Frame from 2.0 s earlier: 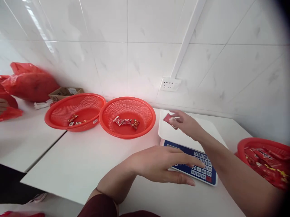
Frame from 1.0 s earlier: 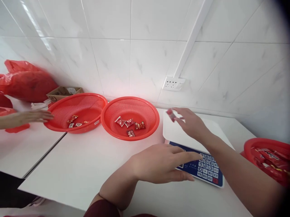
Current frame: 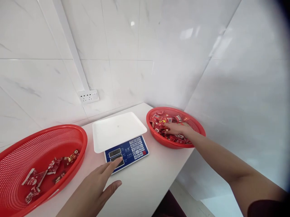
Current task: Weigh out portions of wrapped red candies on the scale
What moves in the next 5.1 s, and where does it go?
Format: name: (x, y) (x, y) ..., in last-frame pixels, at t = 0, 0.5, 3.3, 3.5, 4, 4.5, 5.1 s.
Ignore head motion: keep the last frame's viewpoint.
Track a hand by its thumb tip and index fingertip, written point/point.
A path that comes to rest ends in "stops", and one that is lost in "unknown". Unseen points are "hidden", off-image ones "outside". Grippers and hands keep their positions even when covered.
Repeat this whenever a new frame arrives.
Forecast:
left hand: (117, 179)/(121, 158) (123, 173)/(127, 154) (119, 173)/(120, 155) (121, 173)/(121, 155) (119, 169)/(120, 152) (116, 167)/(117, 151) (116, 166)/(117, 151)

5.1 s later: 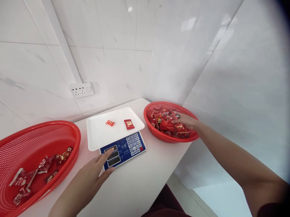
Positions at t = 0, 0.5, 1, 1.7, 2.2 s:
large red and gold packet: hidden hidden hidden (120, 126) (114, 133)
handful of red and white candies: hidden hidden (175, 116) (135, 117) (131, 153)
left hand: (111, 165)/(112, 149) (111, 165)/(112, 149) (112, 166)/(113, 149) (109, 169)/(110, 154) (127, 162)/(127, 144)
right hand: (171, 122)/(169, 116) (171, 116)/(173, 114) (172, 123)/(173, 122) (130, 115)/(132, 115) (128, 152)/(127, 151)

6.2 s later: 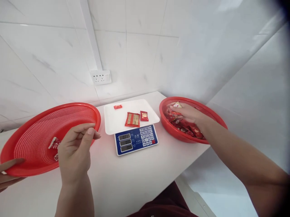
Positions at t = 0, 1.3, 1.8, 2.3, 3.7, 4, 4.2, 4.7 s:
red candy packet with gold print: hidden (144, 117) (144, 118) hidden (136, 118) stops
red plastic basket: (51, 139) (51, 139) (51, 139) (51, 139) (51, 139) (51, 139) (51, 139) (47, 145)
left hand: (92, 129)/(92, 124) (76, 136)/(80, 133) outside/(1, 152) outside/(14, 143) unknown
right hand: (168, 107)/(168, 109) (149, 115)/(146, 112) (147, 122)/(144, 114) (123, 117)/(121, 111) (141, 177)/(135, 173) (145, 168)/(137, 165) (144, 172)/(137, 168) (145, 172)/(137, 168)

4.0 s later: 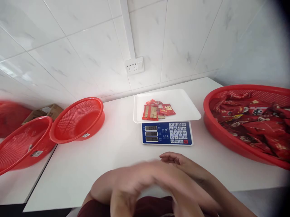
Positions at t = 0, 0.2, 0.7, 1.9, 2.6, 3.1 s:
large red and gold packet: (150, 113) (150, 113) (150, 113) (151, 112) (160, 113) (155, 108)
red plastic basket: (77, 120) (77, 120) (95, 121) (101, 119) stops
left hand: outside/(199, 159) (114, 116)/(105, 104) (126, 122)/(120, 115) (143, 115)/(152, 115) (111, 116)/(113, 111) (92, 120)/(92, 117)
right hand: (168, 163)/(160, 157) (166, 167)/(159, 160) (167, 167)/(159, 160) (168, 166)/(159, 159) (164, 113)/(163, 104) (150, 113)/(147, 103)

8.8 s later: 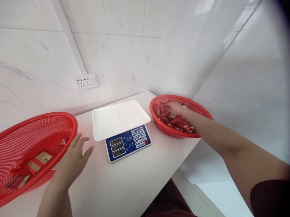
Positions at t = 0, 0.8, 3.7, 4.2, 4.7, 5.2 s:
red plastic basket: (33, 156) (39, 149) stops
bunch of dark red candy packets: hidden hidden hidden (178, 110) (158, 107) (128, 118)
small red candy packet: hidden hidden hidden hidden (163, 99) (129, 108)
left hand: (92, 145)/(89, 139) (90, 143)/(85, 134) (96, 147)/(90, 138) (96, 148)/(90, 139) (96, 149)/(93, 138) (87, 150)/(84, 139)
right hand: (166, 110)/(163, 106) (178, 103)/(178, 102) (171, 122)/(168, 112) (174, 112)/(178, 112) (161, 104)/(160, 103) (125, 114)/(125, 112)

